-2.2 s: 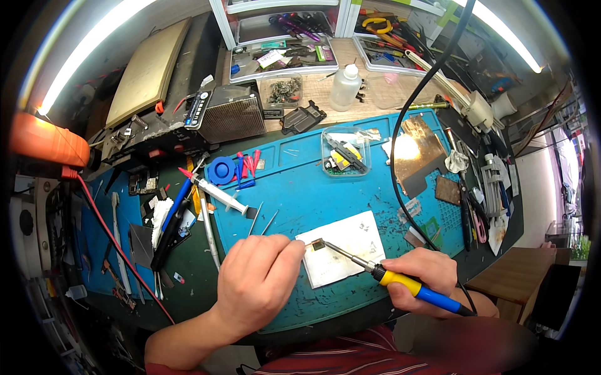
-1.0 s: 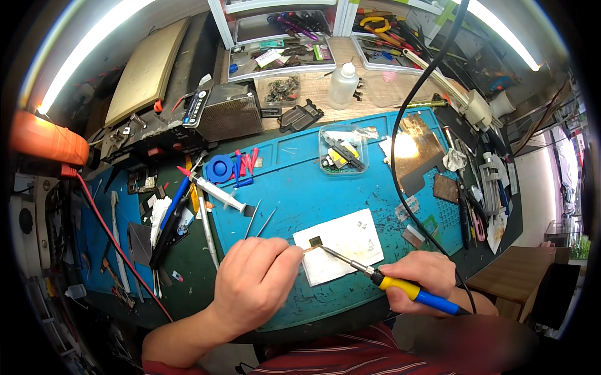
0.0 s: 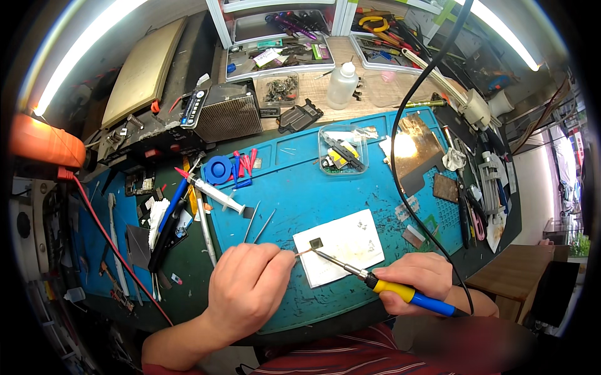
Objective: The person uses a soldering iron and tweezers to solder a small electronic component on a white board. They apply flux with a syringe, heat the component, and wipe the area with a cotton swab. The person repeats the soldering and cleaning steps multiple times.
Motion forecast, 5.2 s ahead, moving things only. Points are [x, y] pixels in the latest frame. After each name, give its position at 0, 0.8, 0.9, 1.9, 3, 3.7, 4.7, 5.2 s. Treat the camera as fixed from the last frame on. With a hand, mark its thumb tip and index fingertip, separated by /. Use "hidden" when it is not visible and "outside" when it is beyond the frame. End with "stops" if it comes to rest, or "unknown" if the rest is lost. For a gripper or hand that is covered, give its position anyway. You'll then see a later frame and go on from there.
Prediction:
blue and yellow soldering iron: [391, 288] [391, 281] [391, 281] [396, 283] [396, 285] [392, 282] [394, 279] [396, 275]
orange spool of desoldering wick: [299, 254] [299, 246] [299, 247] [308, 249] [308, 251] [303, 245] stops
left hand: [282, 265]/[289, 256] [283, 257]/[289, 248] [283, 258]/[289, 248] [289, 258]/[297, 251] [289, 264]/[298, 252] [286, 256]/[294, 247] stops
right hand: [376, 293]/[375, 271] [375, 288]/[375, 263] [375, 289]/[375, 263] [382, 288]/[382, 265] [383, 289]/[382, 268] [378, 287]/[378, 263] [381, 285]/[381, 261] [383, 283]/[383, 259]

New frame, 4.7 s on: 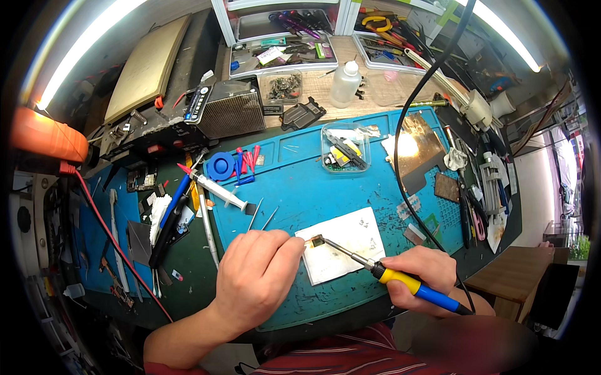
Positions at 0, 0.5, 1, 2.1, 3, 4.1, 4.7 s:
blue and yellow soldering iron: [394, 277] [397, 274] [398, 273] [394, 278] [398, 278] [402, 278] [448, 247]
orange spool of desoldering wick: [307, 241] [308, 241] [309, 241] [302, 248] [310, 246] [282, 249] [190, 281]
left hand: [291, 252]/[297, 243] [292, 252]/[298, 243] [292, 253]/[298, 244] [285, 260]/[291, 251] [292, 257]/[300, 249] [268, 258]/[270, 250] [189, 277]/[183, 268]
right hand: [382, 283]/[383, 259] [384, 281]/[384, 257] [385, 280]/[384, 257] [379, 286]/[377, 261] [385, 283]/[384, 260] [391, 287]/[392, 262] [443, 265]/[453, 236]

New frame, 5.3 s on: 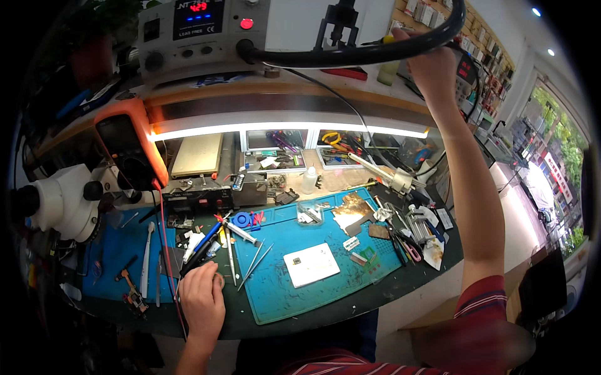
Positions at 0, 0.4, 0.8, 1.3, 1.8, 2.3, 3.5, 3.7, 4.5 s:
cotton swab: hidden hidden hidden hidden hidden [186, 312] [234, 316] [243, 315] [273, 314]
small clear squeeze bottle with tethered cap: [71, 292] [71, 292] [71, 292] [71, 292] [71, 292] [71, 292] [71, 292] [72, 287] [237, 322]
left hand: [219, 280]/[216, 267] [232, 286]/[226, 283] [242, 302]/[250, 296] [184, 299]/[177, 299] [183, 298]/[179, 299] [184, 331]/[179, 329] [110, 307]/[99, 299] [76, 286]/[59, 288] [227, 329]/[235, 311]
right hand: [395, 35]/[404, 46] [365, 38]/[373, 41] [361, 63]/[368, 61] [321, 258]/[306, 210] [311, 274]/[298, 236] [284, 306]/[272, 287] [242, 320]/[235, 316] [249, 321]/[241, 315] [281, 317]/[281, 313]

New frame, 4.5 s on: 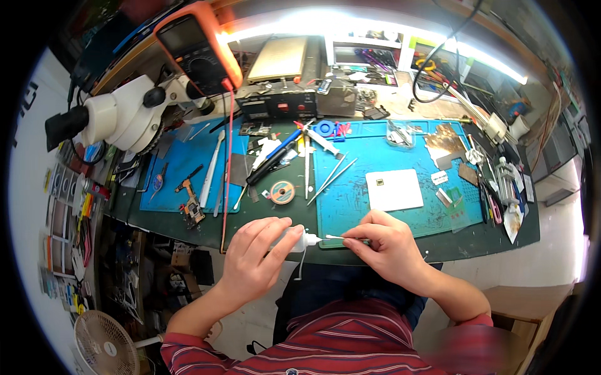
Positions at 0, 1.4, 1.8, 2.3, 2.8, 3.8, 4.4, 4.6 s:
cotton swab: [340, 238] [402, 185] [396, 174] [393, 189] [388, 191] stops
small clear squeeze bottle with tethered cap: [297, 241] [261, 215] stops
left hand: [284, 247]/[298, 226] [263, 226]/[250, 202] [262, 275]/[213, 255] [382, 232]/[378, 197] stops
right hand: [348, 244]/[349, 239] [408, 193]/[407, 185] [408, 182]/[403, 176] [408, 193]/[397, 184] [407, 197]/[394, 186] [406, 199]/[393, 188] [407, 197]/[393, 184] [409, 199]/[393, 183]

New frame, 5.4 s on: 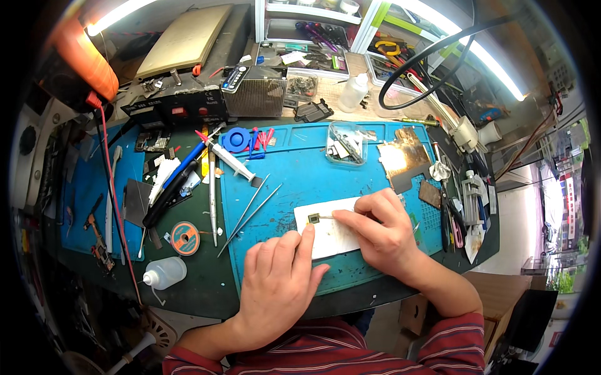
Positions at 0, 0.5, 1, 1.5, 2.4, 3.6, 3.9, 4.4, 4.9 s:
cotton swab: [329, 217] [326, 225] [325, 226] [328, 217] [326, 221] [365, 190] stops
left hand: [317, 272]/[309, 230] [317, 271]/[309, 231] [314, 271]/[308, 232] [314, 270]/[308, 232] [314, 270]/[308, 231] [313, 269]/[309, 236] [312, 270]/[310, 242] stops
right hand: [356, 228]/[341, 212] [355, 231]/[336, 217] [353, 231]/[336, 218] [356, 228]/[340, 210] [353, 227]/[337, 211] [373, 206]/[370, 192] [325, 218]/[328, 210] [330, 222]/[332, 212] [344, 232]/[337, 220]

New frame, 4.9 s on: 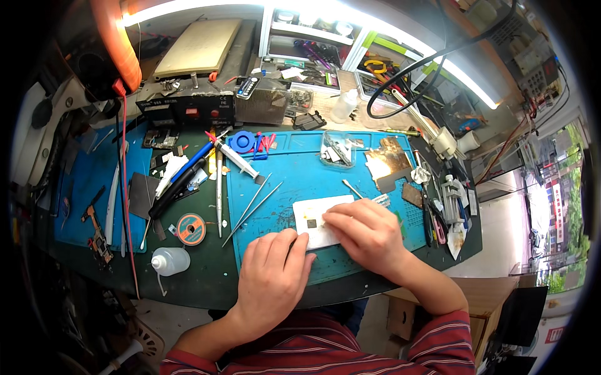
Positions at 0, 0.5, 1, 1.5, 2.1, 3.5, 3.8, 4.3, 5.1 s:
left hand: [308, 259]/[304, 237] [277, 255]/[272, 251] [239, 222]/[242, 204] [284, 229]/[293, 206] [299, 250]/[306, 201] [297, 271]/[303, 237] stops
right hand: [336, 227]/[330, 215] [447, 187]/[444, 170] [456, 198]/[457, 188] outside outside [348, 250]/[332, 229] [334, 254]/[319, 233] [338, 251]/[320, 232] [342, 252]/[323, 232]

